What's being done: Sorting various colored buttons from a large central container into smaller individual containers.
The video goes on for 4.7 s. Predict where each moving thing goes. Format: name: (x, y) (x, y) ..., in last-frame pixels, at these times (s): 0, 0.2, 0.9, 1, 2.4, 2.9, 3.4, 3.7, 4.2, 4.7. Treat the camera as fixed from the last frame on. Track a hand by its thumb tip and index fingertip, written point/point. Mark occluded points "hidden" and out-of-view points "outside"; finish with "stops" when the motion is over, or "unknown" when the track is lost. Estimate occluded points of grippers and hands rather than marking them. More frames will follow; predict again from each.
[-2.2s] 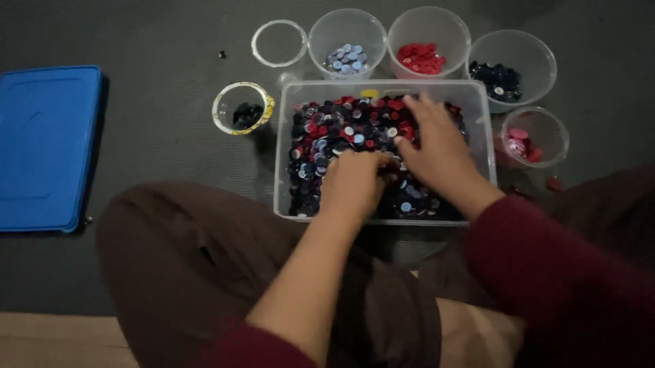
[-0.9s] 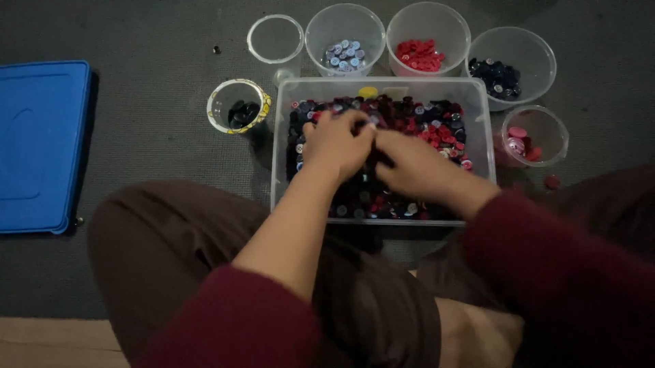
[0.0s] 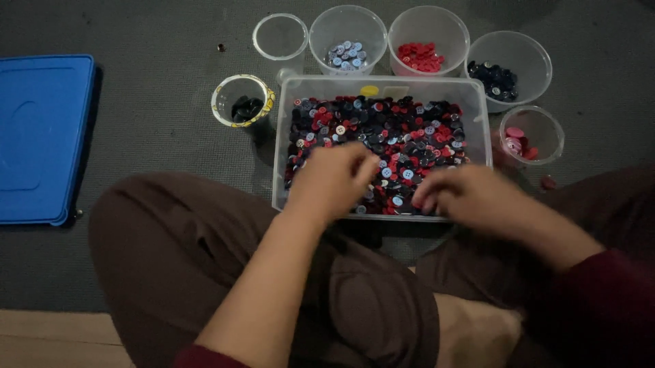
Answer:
left hand: (370, 165)/(367, 171) (378, 189)/(375, 194) (369, 162)/(343, 129) (392, 176)/(377, 141) (353, 166)/(354, 160) (369, 172)/(370, 162) (361, 135)/(360, 137) (264, 98)/(242, 88) (344, 164)/(335, 146) (332, 153)/(336, 145)
right hand: (443, 201)/(418, 203) (428, 207)/(403, 210) (422, 166)/(403, 151) (423, 157)/(405, 137) (386, 171)/(386, 166) (434, 171)/(431, 158) (444, 167)/(439, 150) (414, 181)/(407, 166) (358, 193)/(358, 179) (409, 175)/(408, 167)

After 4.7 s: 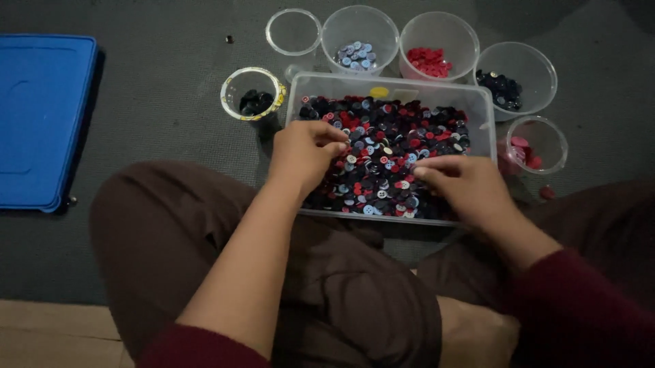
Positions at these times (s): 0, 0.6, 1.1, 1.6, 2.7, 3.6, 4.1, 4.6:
black button: hidden (410, 172) (441, 174) (472, 124) hidden hidden hidden hidden
black button: hidden hidden hidden hidden (426, 175) (410, 184) hidden hidden
left hand: (343, 149)/(348, 142) (402, 179)/(400, 170) (392, 185)/(394, 175) (393, 183)/(393, 179) (410, 177)/(414, 169) (403, 188)/(400, 180) (402, 187)/(395, 175) (396, 219)/(365, 170)
right hand: (419, 175)/(417, 167) (419, 175)/(418, 156) (452, 173)/(449, 149) (480, 131)/(487, 113) (428, 185)/(425, 179) (415, 191)/(406, 187) (526, 92)/(496, 101) (400, 215)/(414, 176)

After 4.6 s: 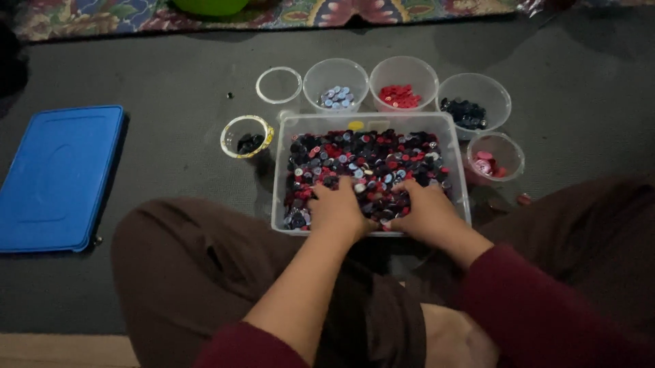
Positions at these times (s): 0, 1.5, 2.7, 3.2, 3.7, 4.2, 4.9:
few dark buttons: hidden hidden (402, 169) (396, 170) (404, 188) hidden hidden
left hand: (377, 224)/(348, 185) (349, 188)/(350, 163) (354, 160)/(350, 158) (355, 165)/(337, 163) (349, 177)/(345, 166) (358, 190)/(352, 177) (356, 200)/(357, 192)
right hand: (386, 226)/(396, 190) (379, 185)/(375, 157) (412, 159)/(399, 159) (409, 165)/(396, 163) (409, 184)/(405, 178) (488, 89)/(469, 114) (372, 212)/(369, 186)

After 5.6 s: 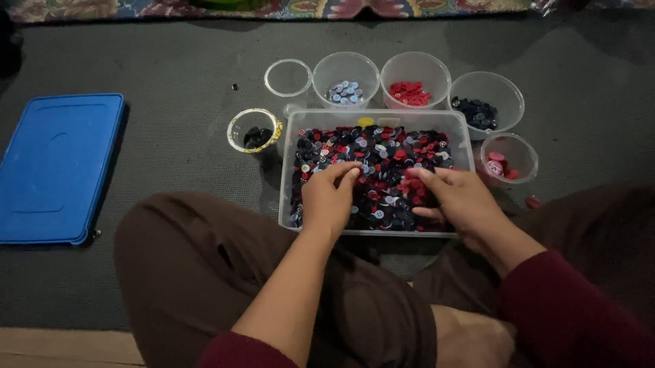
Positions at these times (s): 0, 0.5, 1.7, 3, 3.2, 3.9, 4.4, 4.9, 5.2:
left hand: (354, 173)/(361, 167) (357, 176)/(359, 171) (375, 181)/(377, 178) (392, 182)/(348, 176) (394, 173)/(365, 163) (325, 156)/(323, 164) (335, 220)/(316, 204) (376, 194)/(359, 193) (331, 148)/(323, 148)
right hand: (423, 170)/(413, 173) (429, 168)/(421, 169) (402, 156)/(398, 155) (383, 203)/(391, 193) (388, 184)/(388, 172) (416, 169)/(409, 155) (423, 215)/(421, 204) (393, 183)/(401, 186) (421, 153)/(414, 134)

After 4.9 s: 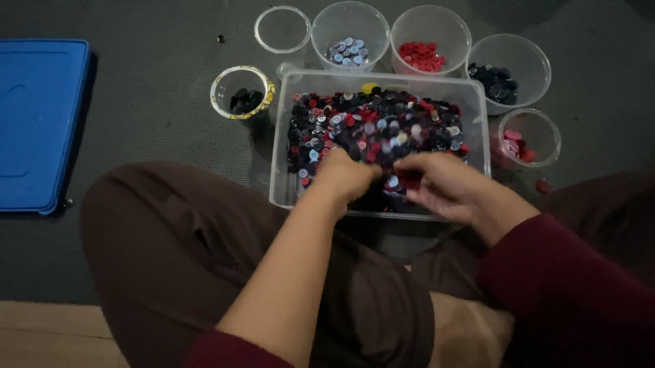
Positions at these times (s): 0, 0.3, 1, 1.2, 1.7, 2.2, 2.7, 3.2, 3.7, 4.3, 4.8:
black button: hidden hidden hidden hidden hidden hidden hidden hidden (398, 123) (431, 116) hidden
black button: hidden hidden hidden hidden hidden hidden hidden hidden hidden (388, 121) (419, 133)
left hand: (379, 172)/(359, 170) (331, 117)/(322, 116) (339, 148)/(336, 130) (339, 150)/(340, 139) (334, 142)/(338, 140) (367, 164)/(365, 157) (435, 130)/(428, 132) (412, 116)/(403, 106) (389, 127)/(387, 123) (387, 130)/(386, 127) (420, 142)/(410, 135)
right hand: (398, 161)/(407, 164) (436, 130)/(430, 105) (423, 168)/(416, 155) (414, 176)/(409, 161) (393, 166)/(393, 158) (424, 160)/(424, 161) (485, 129)/(482, 122) (439, 152)/(437, 143) (403, 133)/(410, 120) (426, 126)/(431, 122) (472, 107)/(457, 109)

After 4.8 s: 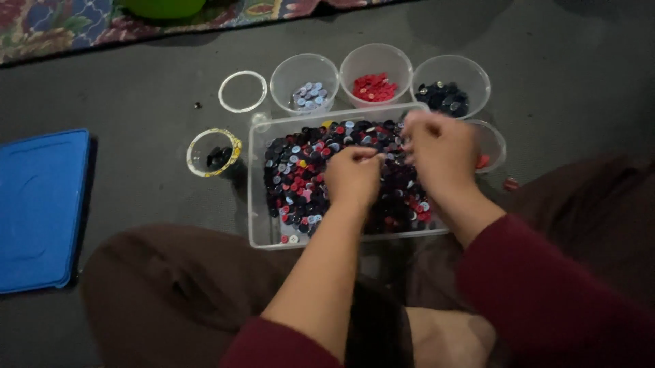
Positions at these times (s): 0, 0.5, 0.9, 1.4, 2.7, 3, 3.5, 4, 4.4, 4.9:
black button: (380, 153) (450, 83) hidden hidden hidden hidden hidden hidden hidden hidden
left hand: (381, 162)/(374, 157) (443, 86)/(430, 81) (350, 172)/(345, 160) (342, 183)/(339, 172) (304, 176)/(295, 164) (306, 178)/(302, 166) (300, 164)/(283, 149) (333, 145)/(319, 131) (332, 187)/(340, 173) (326, 198)/(308, 176)
right hand: (414, 126)/(402, 129) (396, 177)/(393, 160) (370, 158)/(377, 147) (379, 140)/(377, 134) (345, 223)/(323, 219) (361, 154)/(341, 128) (354, 204)/(330, 196) (354, 146)/(361, 131) (354, 197)/(343, 177) (380, 205)/(370, 197)

